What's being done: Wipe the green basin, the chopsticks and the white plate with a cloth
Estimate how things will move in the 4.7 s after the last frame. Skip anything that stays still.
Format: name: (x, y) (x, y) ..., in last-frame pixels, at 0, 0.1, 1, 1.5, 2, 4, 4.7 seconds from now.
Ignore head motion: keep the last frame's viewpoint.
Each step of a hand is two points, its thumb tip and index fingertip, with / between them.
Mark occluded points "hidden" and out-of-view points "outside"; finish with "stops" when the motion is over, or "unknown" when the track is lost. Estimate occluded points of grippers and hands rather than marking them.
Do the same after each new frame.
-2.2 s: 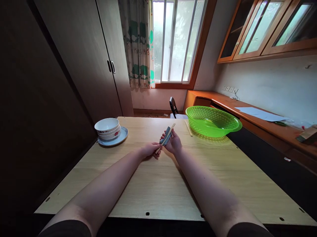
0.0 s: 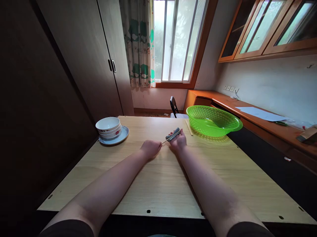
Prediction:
pair of wooden chopsticks: (168, 139) (169, 140) (164, 130) (158, 127) (167, 133) (183, 129) (183, 127)
blue-gray cloth: (173, 134) (177, 133) (173, 135) (164, 147) stops
left hand: (162, 145)/(159, 148) (162, 146)/(159, 149) (157, 139)/(157, 141) (154, 134)/(156, 137) (157, 139)/(157, 142) (155, 142)/(156, 140) (155, 142)/(156, 141)
right hand: (182, 128)/(177, 131) (185, 129)/(180, 131) (173, 130)/(172, 130) (160, 142)/(161, 140) (178, 127)/(175, 125) (180, 136)/(181, 132) (175, 137)/(179, 137)

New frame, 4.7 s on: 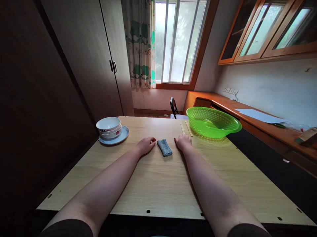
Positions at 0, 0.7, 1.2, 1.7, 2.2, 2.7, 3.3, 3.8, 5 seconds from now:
stack of white bowls: (109, 128) (109, 128) (109, 128) (110, 127) (111, 126) (112, 125) (133, 114) (142, 120) (143, 119)
left hand: (155, 142)/(157, 141) (155, 142)/(156, 141) (137, 125)/(139, 120) (106, 133)/(106, 131) (107, 126)/(108, 130) (110, 132)/(108, 129) (131, 120)/(132, 118) (141, 121)/(139, 121) (149, 126)/(146, 124)
right hand: (175, 138)/(179, 137) (175, 137)/(181, 134) (175, 134)/(181, 131) (175, 132)/(179, 130) (175, 133)/(178, 130) (175, 133)/(177, 130) (175, 132)/(177, 130) (174, 131)/(175, 129) (174, 132)/(174, 130)

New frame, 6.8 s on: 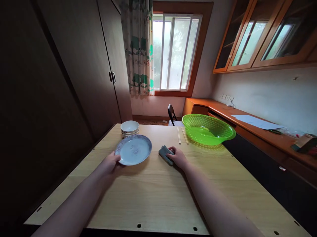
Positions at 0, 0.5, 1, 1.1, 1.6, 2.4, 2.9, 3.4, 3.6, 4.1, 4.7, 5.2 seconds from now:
blue-gray cloth: (166, 155) (169, 157) (169, 157) (169, 157) (163, 154) (164, 151) (157, 153) (155, 154) (155, 154) stops
white patterned plate: (133, 150) (144, 147) (143, 149) (143, 150) (143, 149) (142, 150) (143, 151) (142, 146) stops
left hand: (124, 158)/(124, 151) (134, 153)/(134, 146) (134, 153)/(134, 148) (133, 154)/(134, 148) (134, 154)/(134, 147) (134, 154)/(135, 147) (133, 150)/(135, 145) (139, 150)/(138, 142) (139, 152)/(141, 144) (140, 158)/(143, 148) stops
right hand: (167, 154)/(167, 151) (173, 144)/(177, 141) (173, 145)/(177, 142) (173, 145)/(177, 142) (164, 149)/(164, 152) (165, 153)/(163, 152) (159, 156)/(155, 152) (158, 157)/(153, 153) (157, 157)/(152, 153) (152, 159)/(149, 156) (153, 157)/(150, 155) (154, 157)/(151, 155)

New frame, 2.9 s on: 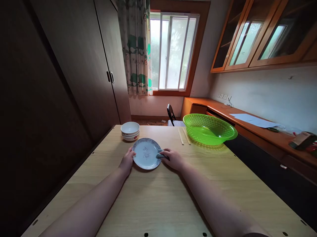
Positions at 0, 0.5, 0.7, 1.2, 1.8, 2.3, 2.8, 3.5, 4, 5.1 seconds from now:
left hand: (136, 153)/(137, 147) (142, 153)/(141, 145) (143, 155)/(144, 146) (143, 162)/(146, 150) (143, 161)/(145, 151) (142, 161)/(145, 151) (141, 161)/(144, 151) (141, 161)/(143, 151) (141, 161)/(143, 152) (140, 158)/(142, 149)
right hand: (162, 158)/(158, 154) (162, 159)/(156, 156) (161, 160)/(155, 155) (156, 162)/(152, 158) (157, 160)/(153, 157) (158, 159)/(154, 157) (158, 160)/(153, 158) (159, 157)/(156, 154) (161, 154)/(157, 152) (157, 158)/(154, 156)

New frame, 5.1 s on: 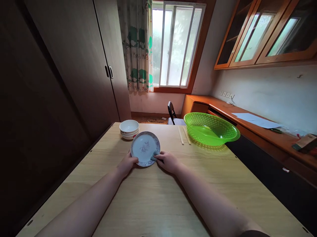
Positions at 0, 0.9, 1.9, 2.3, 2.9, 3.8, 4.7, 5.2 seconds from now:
left hand: (138, 160)/(140, 150) (140, 162)/(144, 152) (137, 161)/(140, 155) (137, 161)/(140, 155) (137, 162)/(139, 155) stops
right hand: (156, 160)/(153, 157) (158, 157)/(155, 155) (157, 158)/(154, 156) (158, 157)/(155, 155) (155, 162)/(152, 160) (159, 161)/(154, 159) (158, 156)/(157, 155) (158, 156)/(159, 157)

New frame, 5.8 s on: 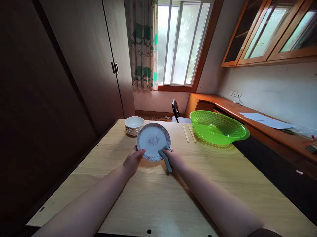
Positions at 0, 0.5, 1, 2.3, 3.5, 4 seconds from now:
left hand: (145, 150)/(148, 144) (152, 157)/(154, 147) (150, 156)/(152, 146) (149, 157)/(153, 148) (149, 157)/(152, 151) (149, 158)/(152, 153)

